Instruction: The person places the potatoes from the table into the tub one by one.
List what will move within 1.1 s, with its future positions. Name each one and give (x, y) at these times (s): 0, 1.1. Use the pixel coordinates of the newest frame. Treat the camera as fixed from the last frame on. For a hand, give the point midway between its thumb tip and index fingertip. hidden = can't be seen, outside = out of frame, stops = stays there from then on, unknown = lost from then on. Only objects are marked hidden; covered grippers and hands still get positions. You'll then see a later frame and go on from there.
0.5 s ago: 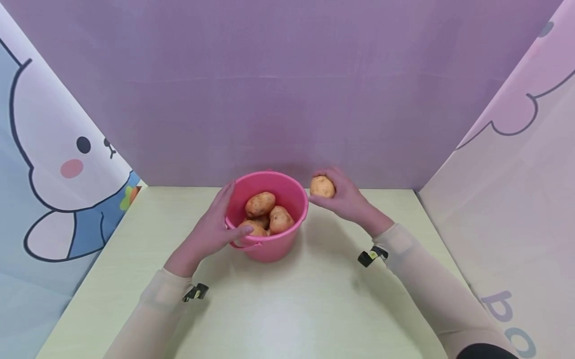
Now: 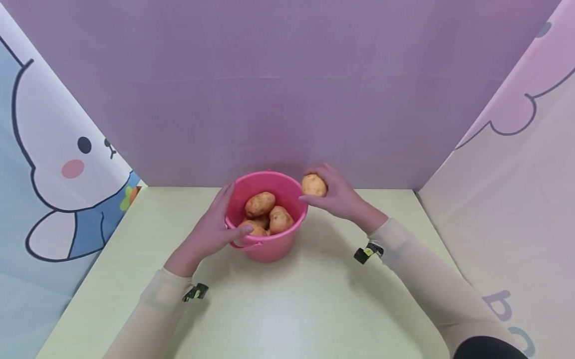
round yellow potato: (314, 185) (293, 185)
right hand: (299, 189) (279, 189)

